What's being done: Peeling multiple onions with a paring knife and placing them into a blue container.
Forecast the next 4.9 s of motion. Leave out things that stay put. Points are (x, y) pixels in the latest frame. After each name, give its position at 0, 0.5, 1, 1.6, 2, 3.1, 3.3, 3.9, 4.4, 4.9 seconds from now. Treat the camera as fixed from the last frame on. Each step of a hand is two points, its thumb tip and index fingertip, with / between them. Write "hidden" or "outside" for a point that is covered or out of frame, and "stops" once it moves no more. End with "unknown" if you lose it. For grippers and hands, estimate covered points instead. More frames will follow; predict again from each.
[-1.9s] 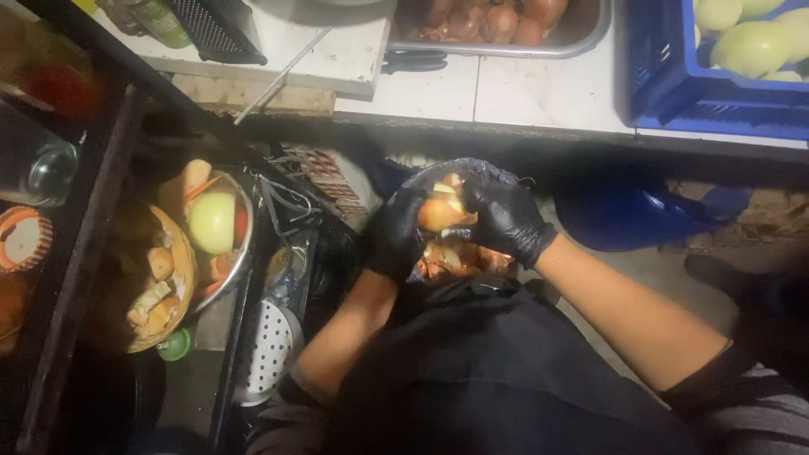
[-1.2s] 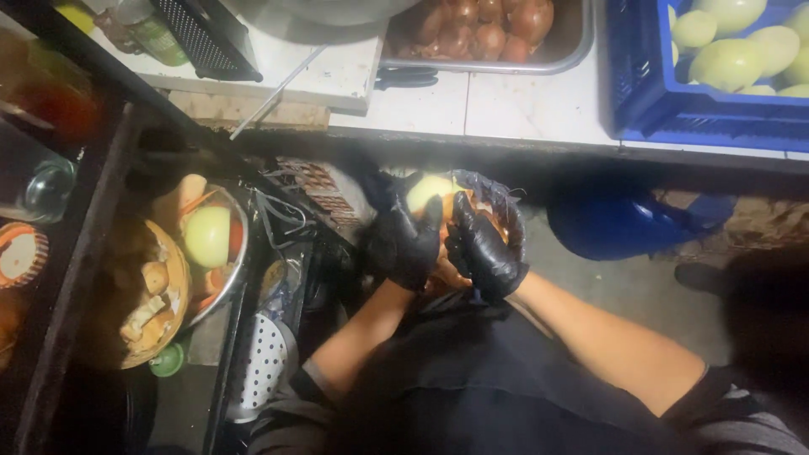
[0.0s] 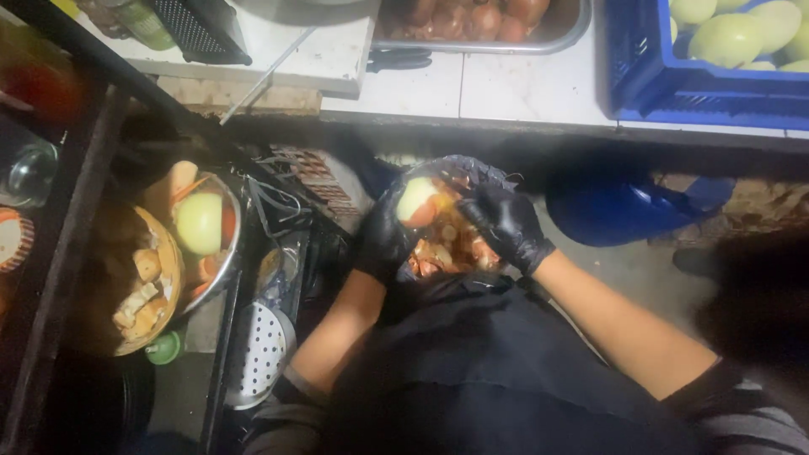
medium onion: (421, 202) (435, 216) (402, 192) (428, 206) (408, 191) (431, 207) (409, 181) (425, 203) (429, 206) (429, 211)
paring knife: (450, 193) (447, 194) (443, 190) (439, 185) (428, 249) (444, 194) (434, 234) (433, 175) (438, 184) (438, 188)
left hand: (403, 182)/(422, 171) (436, 199)/(442, 178) (420, 204)/(398, 170) (438, 215)/(414, 166) (395, 190)/(402, 170) (442, 206)/(431, 171) (399, 165)/(405, 168) (429, 211)/(422, 175) (422, 207)/(431, 176) (433, 205)/(435, 178)
right hand: (455, 208)/(451, 179) (443, 222)/(453, 214) (471, 212)/(472, 215) (438, 216)/(445, 207) (447, 249)/(458, 245) (442, 211)/(452, 215) (456, 226)/(458, 230) (430, 206)/(430, 169) (435, 207)/(449, 198) (433, 207)/(445, 197)

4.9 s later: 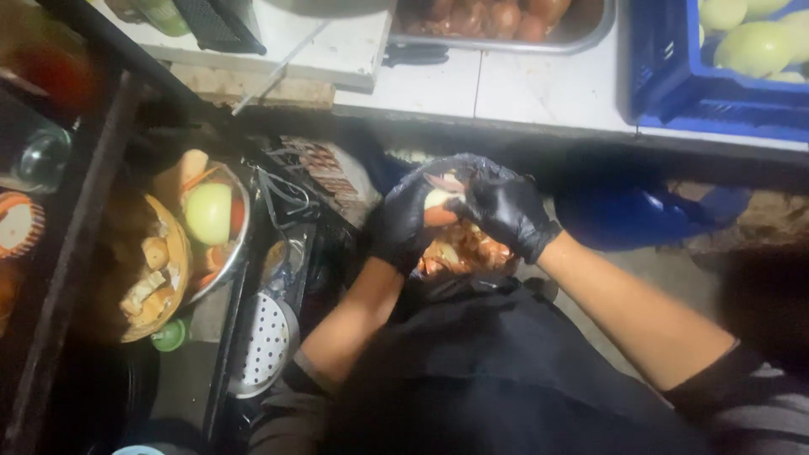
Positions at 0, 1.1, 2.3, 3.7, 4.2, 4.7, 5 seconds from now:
medium onion: (440, 207) (435, 205) (460, 183) outside stops
small onion: hidden hidden hidden hidden hidden (548, 41) (499, 118)
paring knife: (453, 185) (449, 181) (469, 180) hidden hidden hidden (779, 211)
left hand: (447, 203)/(450, 175) (452, 215)/(442, 169) (434, 180)/(441, 171) (534, 50)/(518, 35) (521, 114)/(511, 122) (564, 64)/(559, 52) (519, 133)/(488, 102)
right hand: (446, 204)/(459, 195) (448, 205)/(446, 192) (480, 182)/(470, 154) unknown

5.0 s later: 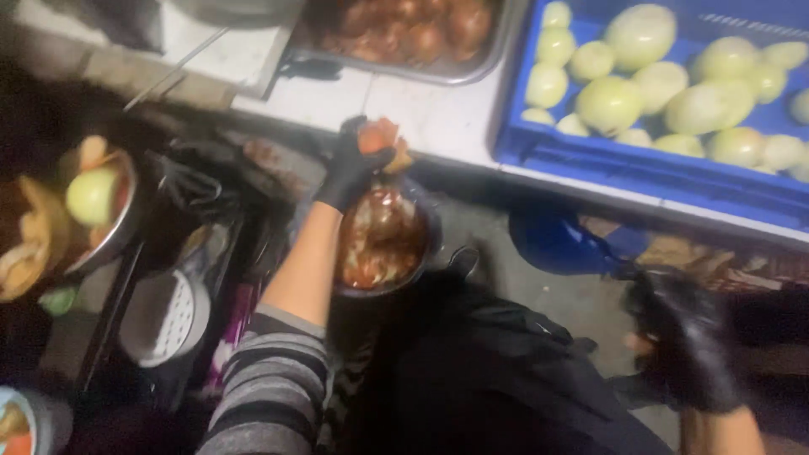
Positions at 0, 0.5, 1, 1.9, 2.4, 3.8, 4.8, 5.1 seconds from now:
small onion: (377, 136) (342, 222) hidden hidden (347, 219) (320, 185) (277, 203) (274, 200)
paring knife: (612, 259) (473, 249) (399, 243) (404, 253) (402, 212) (317, 241) (342, 153) (299, 181)
left hand: (392, 153)/(371, 121) (357, 229)/(338, 200) (386, 275)/(384, 249) (374, 269)/(363, 251) (351, 235)/(347, 208) (332, 200)/(330, 177) (293, 203)/(299, 173) (288, 205)/(290, 173)
right hand: (645, 299)/(640, 298) (409, 223)/(406, 224) (404, 268)/(397, 229) (406, 275)/(407, 244) (401, 230)/(411, 223) (317, 238)/(329, 220) (322, 173)/(322, 164) (290, 194)/(294, 161)

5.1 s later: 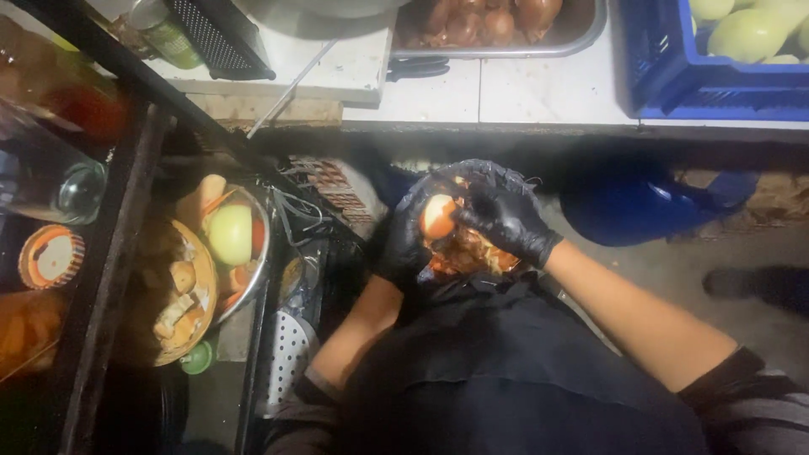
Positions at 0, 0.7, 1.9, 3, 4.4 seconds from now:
small onion: (439, 216) (444, 202) (443, 208) (446, 197) (434, 204)
paring knife: (460, 191) hidden (448, 179) hidden hidden
left hand: (457, 217)/(451, 184) (448, 197)/(445, 181) (426, 185)/(441, 184) (454, 188)/(447, 175) (417, 188)/(428, 173)
right hand: (456, 205)/(446, 173) (457, 216)/(457, 211) (445, 226)/(451, 175) (459, 209)/(451, 211) (468, 212)/(487, 215)

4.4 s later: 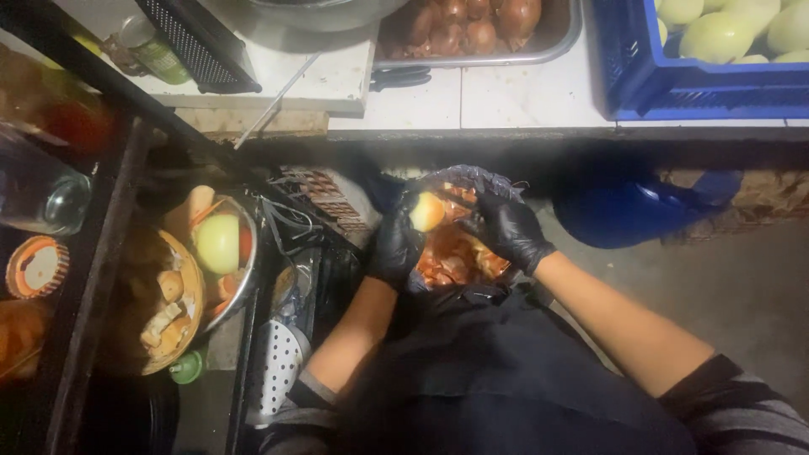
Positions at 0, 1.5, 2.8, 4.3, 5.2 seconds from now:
small onion: (427, 211) (439, 207) (446, 199) (419, 204) (409, 192)
paring knife: hidden (453, 184) (455, 198) (464, 198) (462, 202)
left hand: (411, 196)/(421, 180) (424, 184)/(446, 176) (441, 189)/(443, 173) (433, 214)/(415, 178) (389, 175)/(411, 176)
right hand: (462, 219)/(480, 222) (450, 218)/(446, 185) (452, 215)/(461, 199) (483, 208)/(477, 199) (470, 219)/(467, 220)

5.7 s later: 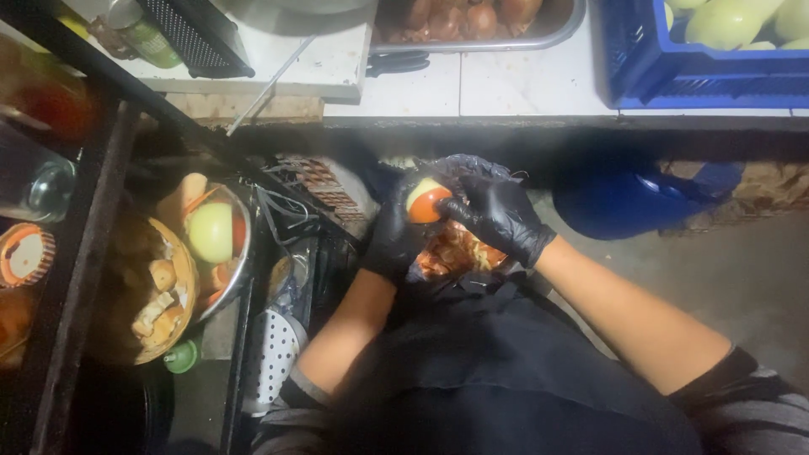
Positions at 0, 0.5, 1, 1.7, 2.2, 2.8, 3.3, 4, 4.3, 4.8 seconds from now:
small onion: (427, 201) (435, 212) (435, 202) (421, 196) (434, 207) (436, 200) (413, 193) (734, 55) (797, 79) (787, 100)
paring knife: (444, 178) (443, 190) (452, 180) (461, 187) (445, 183) (442, 201) (469, 177) (801, 29) outside hidden
left hand: (439, 200)/(437, 176) (419, 180)/(444, 171) (422, 182)/(437, 174) (408, 190)/(411, 173) (454, 219)/(437, 174) (421, 192)/(427, 178) (414, 182)/(419, 168) (452, 209)/(451, 190) (485, 107)/(476, 91) (478, 89)/(461, 53)
right hand: (440, 205)/(440, 173) (443, 209)/(444, 201) (447, 206)/(445, 172) (462, 201)/(469, 197) (437, 214)/(433, 173) (445, 215)/(449, 212) (458, 203)/(462, 170) (740, 63)/(773, 23) (796, 69)/outside outside

